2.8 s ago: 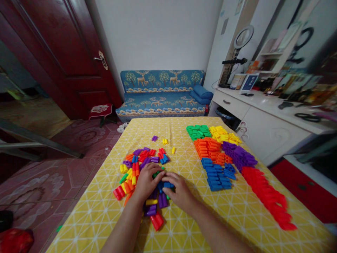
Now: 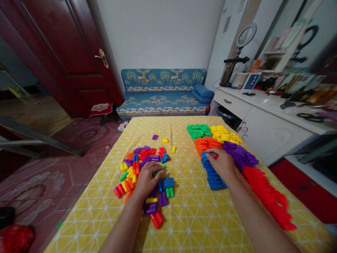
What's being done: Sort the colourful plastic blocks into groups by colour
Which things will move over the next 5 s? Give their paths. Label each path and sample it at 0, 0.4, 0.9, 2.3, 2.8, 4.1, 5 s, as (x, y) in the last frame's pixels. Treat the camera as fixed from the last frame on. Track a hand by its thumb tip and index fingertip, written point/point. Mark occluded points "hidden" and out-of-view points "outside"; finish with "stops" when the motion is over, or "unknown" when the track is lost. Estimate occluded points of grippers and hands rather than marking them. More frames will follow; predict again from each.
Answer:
blue plastic block: (165, 158) (165, 158) (165, 158) (165, 158) (163, 164) (229, 161) (220, 166)
left hand: (163, 171)/(164, 170) (163, 171)/(164, 170) (163, 171)/(164, 170) (162, 170)/(163, 166) (158, 171)/(159, 156) (164, 172)/(166, 170) (163, 172)/(166, 171)
right hand: (207, 155)/(206, 154) (212, 156)/(211, 155) (234, 177)/(225, 167) (177, 172)/(164, 162) (167, 163)/(166, 163) (228, 162)/(231, 158) (224, 162)/(224, 163)

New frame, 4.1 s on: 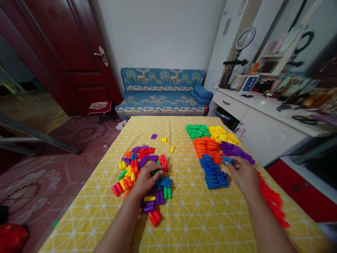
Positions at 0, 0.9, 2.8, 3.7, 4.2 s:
blue plastic block: (227, 160) (218, 165) hidden hidden hidden
red plastic block: (163, 159) (163, 159) (163, 159) (168, 162) (174, 164)
left hand: (163, 171)/(165, 169) (162, 170)/(165, 169) (162, 170)/(164, 168) (164, 173)/(163, 158) (165, 173)/(163, 175)
right hand: (226, 162)/(229, 158) (222, 161)/(222, 163) (269, 171)/(265, 165) (166, 166)/(165, 164) (174, 164)/(173, 160)

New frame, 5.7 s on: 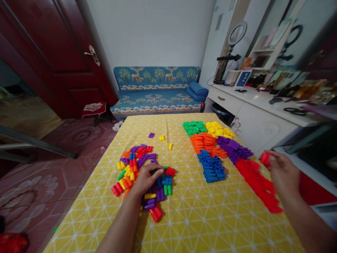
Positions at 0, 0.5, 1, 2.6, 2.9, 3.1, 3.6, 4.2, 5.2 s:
red plastic block: (171, 171) (171, 171) (171, 171) (273, 180) (273, 182) stops
blue plastic block: (167, 181) (167, 181) (167, 181) (167, 181) (167, 181) (167, 181) (167, 181) (198, 171) (194, 178)
pile of mixed-colour blocks: (142, 174) (142, 174) (142, 174) (142, 174) (142, 174) (142, 174) (144, 179) (152, 182) (152, 181)
left hand: (164, 170)/(164, 170) (164, 170)/(164, 170) (163, 169)/(164, 170) (162, 168)/(163, 168) (161, 167)/(162, 168) (152, 163)/(157, 168) (123, 158)/(123, 153) (167, 172)/(169, 163) (176, 179)/(176, 168)

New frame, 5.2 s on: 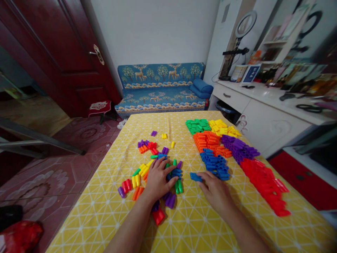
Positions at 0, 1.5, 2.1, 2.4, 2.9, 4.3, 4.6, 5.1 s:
blue plastic block: (196, 177) (209, 153) hidden hidden hidden hidden hidden hidden
narrow yellow plastic block: (173, 145) (173, 145) (173, 145) (173, 145) (172, 144) (180, 137) stops
pile of mixed-colour blocks: (154, 179) (154, 179) (157, 179) (158, 179) (156, 180) (162, 169) stops
right hand: (200, 182)/(196, 176) (209, 157)/(205, 151) (176, 158)/(177, 152) (179, 158)/(178, 153) (179, 157)/(179, 152) (170, 165)/(167, 152) (167, 165)/(163, 158) (167, 160)/(165, 157)

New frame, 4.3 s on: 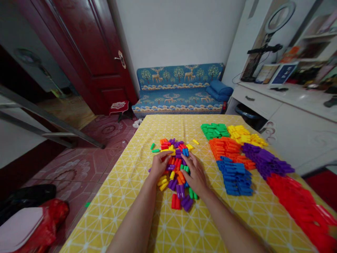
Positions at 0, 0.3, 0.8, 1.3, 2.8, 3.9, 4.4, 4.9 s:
purple plastic block: hidden hidden hidden hidden hidden (177, 159) (184, 159) (194, 160)
narrow yellow plastic block: (196, 142) (196, 142) (196, 142) (196, 142) (181, 142) hidden hidden hidden
left hand: (170, 156)/(172, 152) (170, 153)/(171, 148) (173, 156)/(174, 157) (174, 157)/(174, 159) (170, 157)/(170, 150) (172, 162)/(173, 152) (172, 161)/(173, 153) (168, 157)/(167, 151)
right hand: (184, 170)/(181, 155) (181, 169)/(176, 161) (181, 164)/(179, 161) (179, 165)/(182, 155) (181, 147)/(179, 145) (177, 165)/(177, 152) (184, 160)/(184, 157) (191, 159)/(191, 157)

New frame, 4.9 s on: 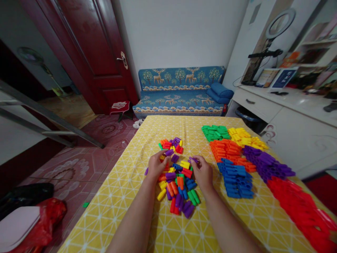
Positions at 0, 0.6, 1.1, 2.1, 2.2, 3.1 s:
purple plastic block: (195, 161) (195, 165) (238, 145) (254, 146) stops
narrow purple plastic block: hidden hidden (206, 174) (206, 174) (206, 174) (185, 167)
right hand: (193, 161)/(192, 159) (196, 168)/(193, 162) (237, 148)/(239, 143) unknown

